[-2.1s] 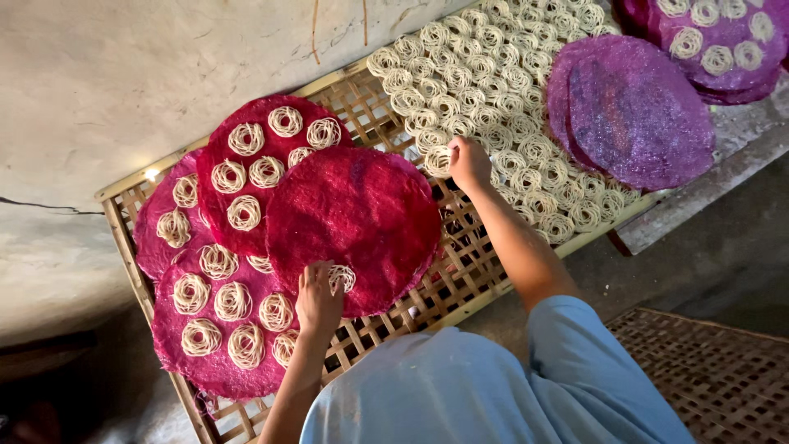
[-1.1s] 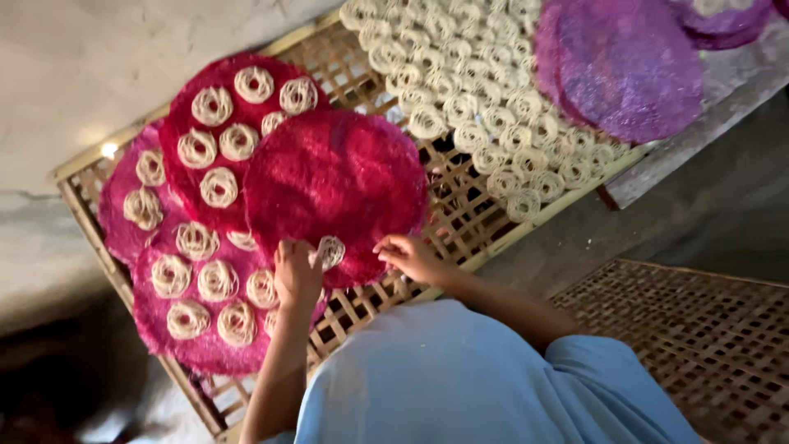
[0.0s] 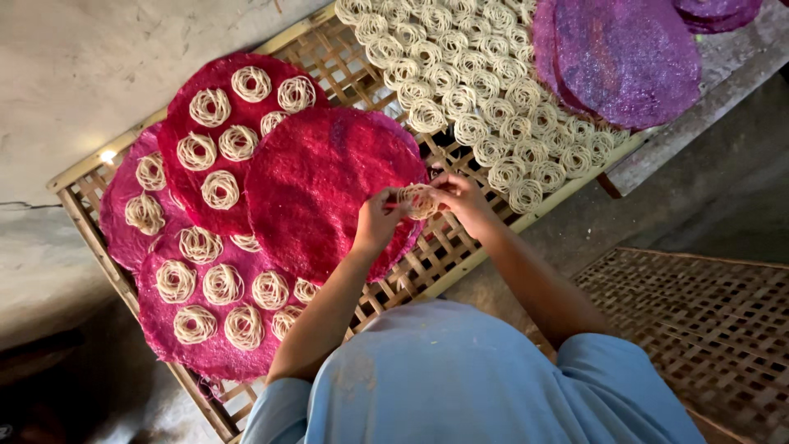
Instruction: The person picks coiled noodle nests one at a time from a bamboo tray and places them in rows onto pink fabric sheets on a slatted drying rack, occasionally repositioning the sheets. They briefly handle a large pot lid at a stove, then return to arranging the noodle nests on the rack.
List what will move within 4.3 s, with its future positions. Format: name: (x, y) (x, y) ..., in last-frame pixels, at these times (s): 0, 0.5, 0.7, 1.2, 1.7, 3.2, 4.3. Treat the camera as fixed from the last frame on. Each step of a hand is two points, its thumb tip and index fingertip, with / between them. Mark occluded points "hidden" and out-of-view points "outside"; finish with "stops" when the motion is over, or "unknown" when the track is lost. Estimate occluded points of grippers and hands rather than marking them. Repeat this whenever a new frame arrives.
round crimson fabric sheet: (335, 192) (335, 192) (335, 192) (339, 196) (323, 200) (523, 30) (633, 55)
coiled noodle nest: (419, 201) (440, 140) stops
left hand: (407, 205)/(405, 195) (382, 215)/(379, 201) (374, 220)/(371, 206) (365, 235)/(361, 220) (345, 217)/(340, 206) (322, 209)/(296, 193) (351, 133)/(339, 121)
right hand: (431, 193)/(430, 191) (450, 132)/(450, 128) (447, 136)/(450, 127) (415, 151)/(417, 137) (365, 174)/(366, 179) (596, 30)/(597, 15) (532, 149)/(548, 126)

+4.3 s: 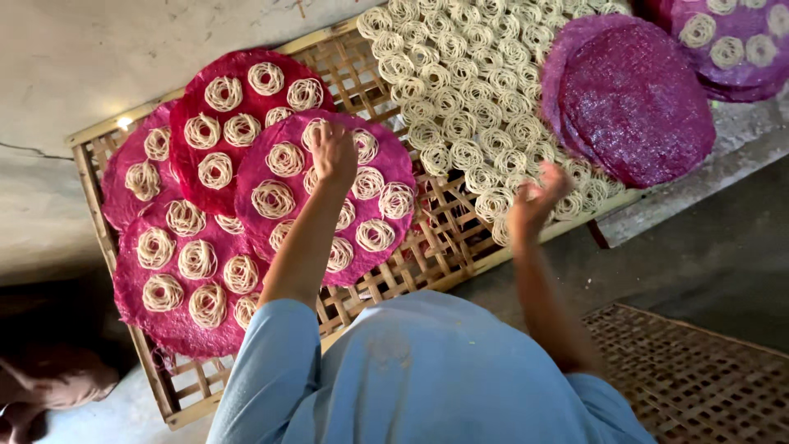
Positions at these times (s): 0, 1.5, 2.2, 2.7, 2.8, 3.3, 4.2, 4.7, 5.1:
coiled noodle nest: (361, 146) (450, 187) (454, 186) (454, 186) (454, 186) (454, 186) (454, 186) (454, 186) hidden
coiled noodle nest: (396, 200) (396, 200) (419, 222) (457, 215) (462, 214) (465, 214) (469, 214) (469, 214) hidden
coiled noodle nest: (366, 183) (366, 183) (366, 183) (366, 183) (369, 181) (370, 182) (479, 240) (486, 239) hidden
coiled noodle nest: (375, 234) (375, 234) (375, 234) (375, 234) (375, 234) (375, 234) (382, 234) (397, 245) (413, 165)
left hand: (356, 139)/(347, 127) (385, 209)/(389, 188) (416, 242)/(417, 226) (372, 193)/(364, 169) (364, 186)/(361, 164) (362, 184)/(358, 170) (384, 243)/(380, 217) (400, 249)/(396, 234) (326, 189)/(318, 173)
right hand: (529, 185)/(547, 165) (460, 182)/(464, 171) (433, 218)/(425, 223) (467, 213)/(472, 203) (472, 212)/(476, 199) (441, 223)/(446, 207) (484, 238)/(484, 222) (426, 245)/(419, 241) (417, 157)/(416, 154)

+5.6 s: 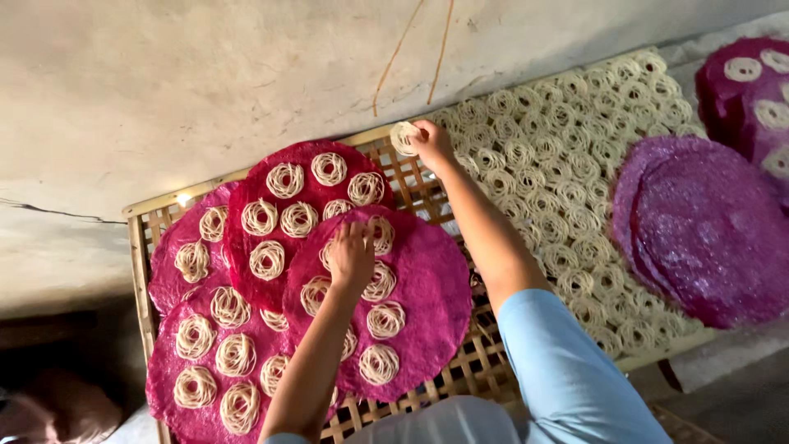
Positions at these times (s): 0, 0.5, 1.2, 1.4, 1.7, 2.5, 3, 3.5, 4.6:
coiled noodle nest: (378, 234) (380, 232) (422, 153) stops
coiled noodle nest: (332, 255) (332, 255) (332, 255) (332, 255) (341, 254) (433, 185) stops
coiled noodle nest: (376, 281) (376, 281) (376, 281) (376, 281) (376, 281) (378, 279) (382, 277) (449, 223) (443, 206)
coiled noodle nest: (385, 319) (385, 319) (385, 319) (385, 319) (385, 319) (385, 319) (385, 319) (385, 319) (456, 293)
left hand: (371, 234)/(362, 233) (389, 224)/(376, 222) (329, 274)/(312, 252) (332, 263)/(318, 256) (334, 249)/(325, 244) (377, 277)/(368, 256) (376, 274)/(373, 265) (397, 283)/(391, 266) (330, 288)/(318, 274)
right hand: (407, 128)/(407, 118) (413, 151)/(421, 139) (423, 144)/(428, 147) (427, 150)/(437, 138) (395, 209)/(394, 202) (439, 166)/(436, 162) (444, 177)/(449, 161) (449, 217)/(448, 218) (461, 283)/(458, 289)

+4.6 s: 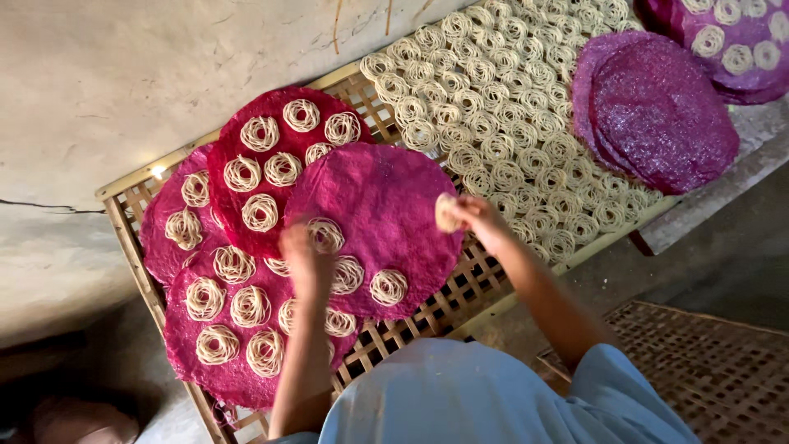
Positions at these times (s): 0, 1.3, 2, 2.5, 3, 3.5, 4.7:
round pink fabric sheet: (374, 231) (374, 231) (374, 231) (374, 231) (364, 231) (346, 237) (397, 240)
coiled noodle nest: (446, 212) (432, 155) (432, 155) (432, 155) (432, 155) (432, 155) hidden
coiled noodle nest: (388, 287) (369, 285) (451, 185) (450, 177) (450, 177) (450, 177) hidden
coiled noodle nest: (344, 274) (344, 274) (341, 280) (344, 279) (460, 210) (459, 199) (463, 202)
coiled noodle nest: (323, 236) (323, 236) (323, 236) (323, 236) (323, 236) (304, 270) (421, 257)
left hand: (324, 240)/(310, 228) (360, 277)/(357, 266) (340, 285)/(335, 263) (354, 278)/(350, 276) (287, 262)/(266, 248) (269, 271)/(263, 268) (367, 260)/(371, 254)
right hand: (448, 208)/(446, 215) (416, 225)/(415, 221) (452, 179)/(453, 174) (419, 229)/(420, 222) (461, 207)/(458, 205) (462, 200)/(462, 191) (437, 255)/(429, 251)

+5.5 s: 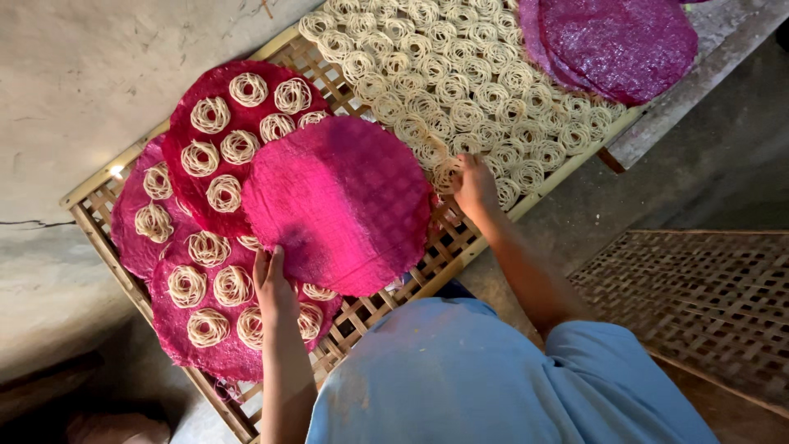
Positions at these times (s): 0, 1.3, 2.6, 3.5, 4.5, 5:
round pink fabric sheet: (338, 205) (581, 29) (602, 44) stops
round dark red fabric sheet: (247, 148) (253, 145) (324, 243) stops
coiled noodle nest: (292, 95) (292, 95) (292, 95) (460, 201) (466, 198) hidden
coiled noodle nest: (313, 121) (313, 121) (313, 121) (393, 236) (488, 219) hidden
left hand: (273, 252)/(263, 247) (326, 217)/(310, 199) (368, 213)/(359, 196) (385, 241)/(382, 220) (383, 241)/(376, 228) (334, 184)/(319, 171)
right hand: (458, 175)/(461, 155) (601, 77)/(630, 64) (453, 228)/(452, 218) (465, 195)/(467, 183) (488, 213)/(492, 196) (435, 219)/(437, 199)

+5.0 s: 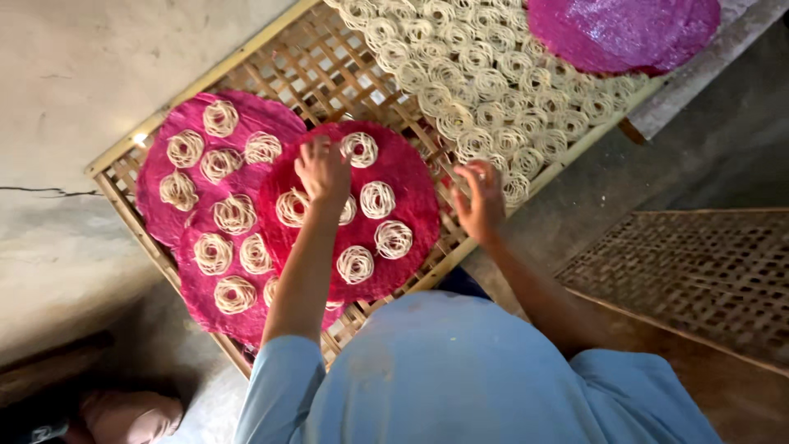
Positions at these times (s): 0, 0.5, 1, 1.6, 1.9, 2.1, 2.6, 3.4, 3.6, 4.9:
coiled noodle nest: (359, 149) (386, 143) (308, 17) (314, 10) stops
coiled noodle nest: (314, 165) (314, 165) (319, 174) (309, 121) (342, 55) (334, 38) (336, 30) stops
coiled noodle nest: (343, 207) (343, 207) (343, 207) (343, 207) (343, 207) (342, 208) (341, 212) (356, 55) stops
coiled noodle nest: (376, 199) (376, 199) (376, 199) (376, 199) (376, 199) (376, 199) (376, 199) (381, 209) (383, 211) (373, 74)
left hand: (352, 157)/(337, 144) (388, 157)/(365, 138) (313, 181)/(301, 178) (322, 130)/(311, 128) (367, 156)/(356, 140) (365, 205)/(349, 180) (349, 209)/(342, 211) (375, 222)/(370, 202) (375, 221)/(368, 209) (303, 212)/(296, 212)
right hand: (456, 190)/(459, 169) (386, 138)/(385, 143) (307, 10)/(304, 4) (318, 72)/(326, 85) (342, 50)/(340, 50) (334, 31)/(331, 25) (348, 118)/(344, 109) (354, 44)/(347, 28) (358, 44)/(348, 21) (371, 98)/(372, 84)

